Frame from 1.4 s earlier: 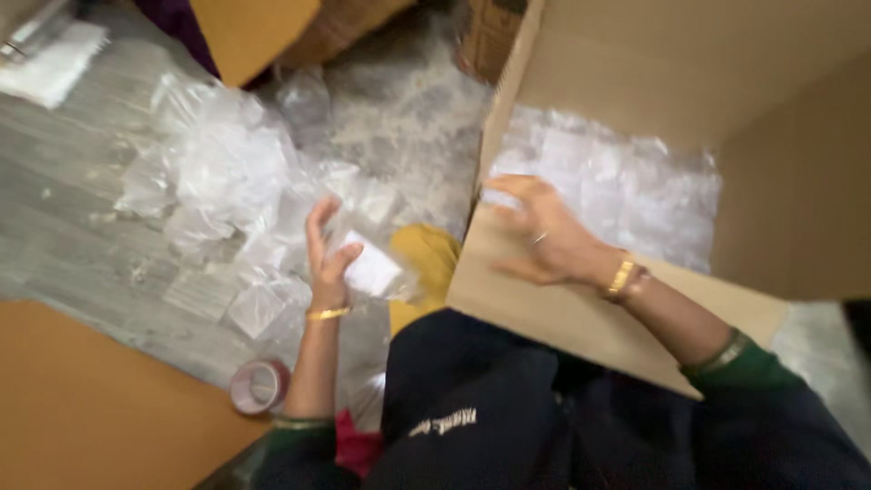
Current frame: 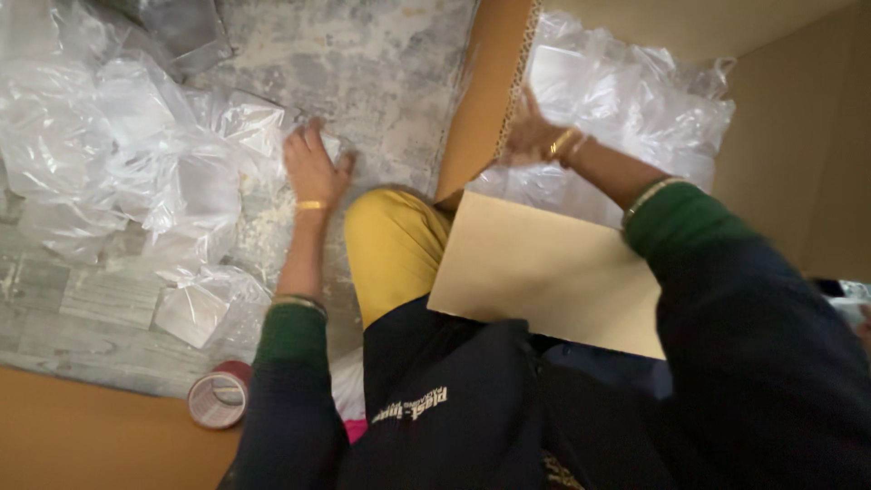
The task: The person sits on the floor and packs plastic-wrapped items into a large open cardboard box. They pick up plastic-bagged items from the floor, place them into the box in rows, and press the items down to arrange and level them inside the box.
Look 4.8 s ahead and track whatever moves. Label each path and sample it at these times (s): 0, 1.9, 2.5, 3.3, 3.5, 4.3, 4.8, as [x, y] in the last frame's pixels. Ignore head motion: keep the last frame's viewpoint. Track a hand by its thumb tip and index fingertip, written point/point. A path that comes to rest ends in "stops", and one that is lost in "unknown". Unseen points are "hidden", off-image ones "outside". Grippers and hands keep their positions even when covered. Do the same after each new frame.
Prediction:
plastic-wrapped clear container: [321, 147] hidden [510, 5] stops
plastic-wrapped clear container: hidden hidden [52, 154] [261, 213] [432, 289] [546, 32] [561, 20]
left hand: [355, 148]/[316, 110] [536, 207]/[522, 188] [92, 168]/outside [273, 234]/[188, 186] [435, 311]/[390, 195] [535, 205]/[516, 177] [417, 194]/[382, 170]
right hand: [480, 163]/[470, 109] [479, 52]/[487, 6] [492, 154]/[490, 101] [517, 197]/[554, 113] [449, 319]/[441, 288] [518, 54]/[535, 14] [463, 191]/[441, 142]

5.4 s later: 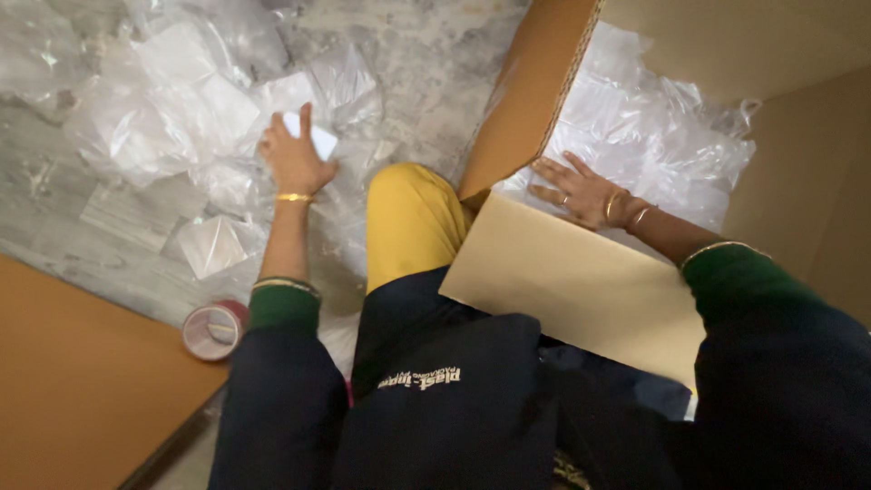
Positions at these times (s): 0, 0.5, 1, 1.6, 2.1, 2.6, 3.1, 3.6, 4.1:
plastic-wrapped clear container: [309, 137] [501, 253] [671, 97] [636, 77] [660, 73] stops
plastic-wrapped clear container: hidden [348, 185] [339, 170] [349, 155] [289, 153] [716, 66] [689, 98] [696, 96] [696, 96]
left hand: [341, 161]/[305, 98] [475, 317]/[432, 182] [350, 210]/[331, 154] [357, 185]/[347, 131] [328, 198]/[259, 138] [542, 206]/[564, 150] [523, 197]/[524, 165] [443, 210]/[437, 196] [265, 201]/[175, 170]
right hand: [554, 217]/[529, 186] [547, 288]/[549, 231] [665, 121]/[704, 84] [584, 104]/[616, 62] [543, 212]/[574, 115] [641, 133]/[728, 30] [624, 131]/[660, 76] [595, 158]/[630, 115] [583, 194]/[597, 146]

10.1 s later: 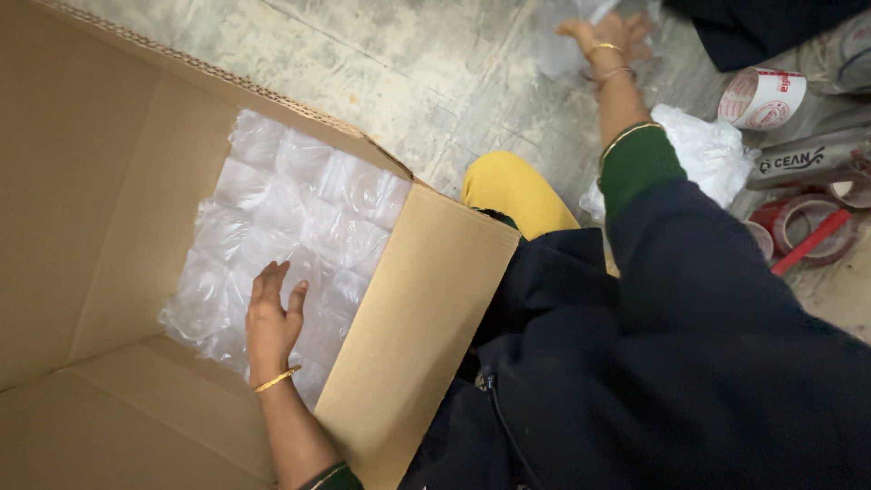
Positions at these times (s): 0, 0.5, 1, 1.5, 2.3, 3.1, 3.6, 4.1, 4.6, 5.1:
clear container in loose plastic bag: [585, 38] [576, 65] [566, 122] [569, 55] [310, 280] hidden hidden hidden hidden hidden
plastic-wrapped clear container: hidden hidden hidden hidden hidden hidden outside outside outside [330, 482]
left hand: [300, 283]/[284, 262] [299, 282]/[281, 262] [294, 278]/[274, 257] [281, 324]/[259, 305] [292, 361]/[287, 324] [335, 426]/[301, 422] outside outside [272, 484]/outside [357, 456]/[336, 479]
right hand: [546, 31]/[598, 13] [557, 84]/[577, 36] [556, 162]/[575, 117] [555, 110]/[582, 51] [297, 297]/[249, 249] [316, 318]/[293, 297] [313, 344]/[303, 315] [318, 347]/[308, 319] [318, 355]/[306, 327] [315, 364]/[302, 336]

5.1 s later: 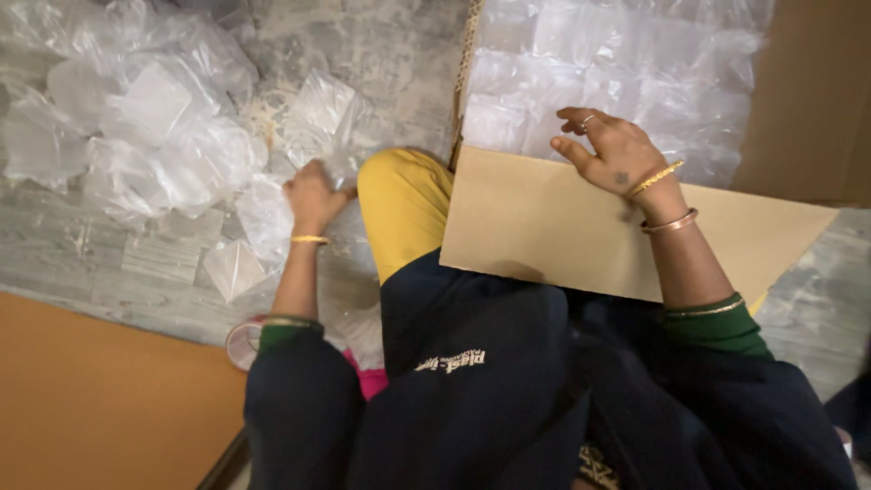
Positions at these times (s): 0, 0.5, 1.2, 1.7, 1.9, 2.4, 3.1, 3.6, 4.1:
plastic-wrapped clear container: [331, 169] [462, 195] [615, 105] [601, 124] [601, 124] [601, 124] [601, 124] hidden hidden
plastic-wrapped clear container: [324, 109] [324, 109] [327, 72] [341, 126] [305, 99] [668, 140] [677, 133] hidden hidden
plastic-wrapped clear container: [235, 268] [235, 268] [235, 268] [235, 268] [235, 268] [235, 268] [256, 272] [499, 230] [728, 159]
left hand: [355, 188]/[321, 172] [450, 222]/[416, 166] [379, 105]/[332, 45] [373, 133]/[309, 95] [356, 112]/[275, 88] [458, 201]/[433, 157] [281, 254]/[203, 247] [483, 236]/[471, 214] [284, 198]/[215, 181]
right hand: [557, 143]/[563, 117] [487, 215]/[512, 120] [618, 105]/[623, 72] [603, 135]/[598, 99] [590, 124]/[590, 79] [673, 146]/[698, 93] [658, 144]/[675, 91] [496, 268]/[493, 187] [721, 161]/[744, 124]

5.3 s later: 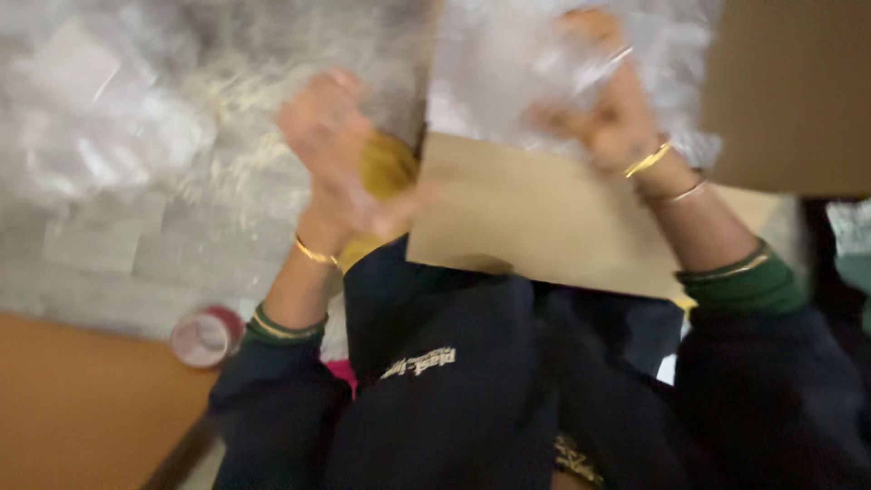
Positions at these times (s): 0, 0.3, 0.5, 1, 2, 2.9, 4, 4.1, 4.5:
plastic-wrapped clear container: [569, 68] [531, 28] hidden hidden hidden hidden hidden hidden hidden
plastic-wrapped clear container: hidden [97, 96] [99, 81] [237, 136] [249, 129] [637, 45] [533, 44] stops
left hand: [430, 176]/[366, 121] [193, 76]/[152, 56] [136, 81]/[14, 60] [212, 126]/[128, 103] [298, 151]/[227, 111] [531, 62]/outside [580, 126]/[616, 75] [483, 138]/[485, 98] [127, 42]/[25, 39]
right hand: [534, 114]/[561, 40] [499, 32]/[506, 1] [494, 59]/[488, 25] [502, 68]/[489, 40] [486, 51]/[495, 1] [664, 25]/[661, 50] [573, 71]/[555, 29] [583, 67]/[562, 18] [595, 63]/[581, 16]

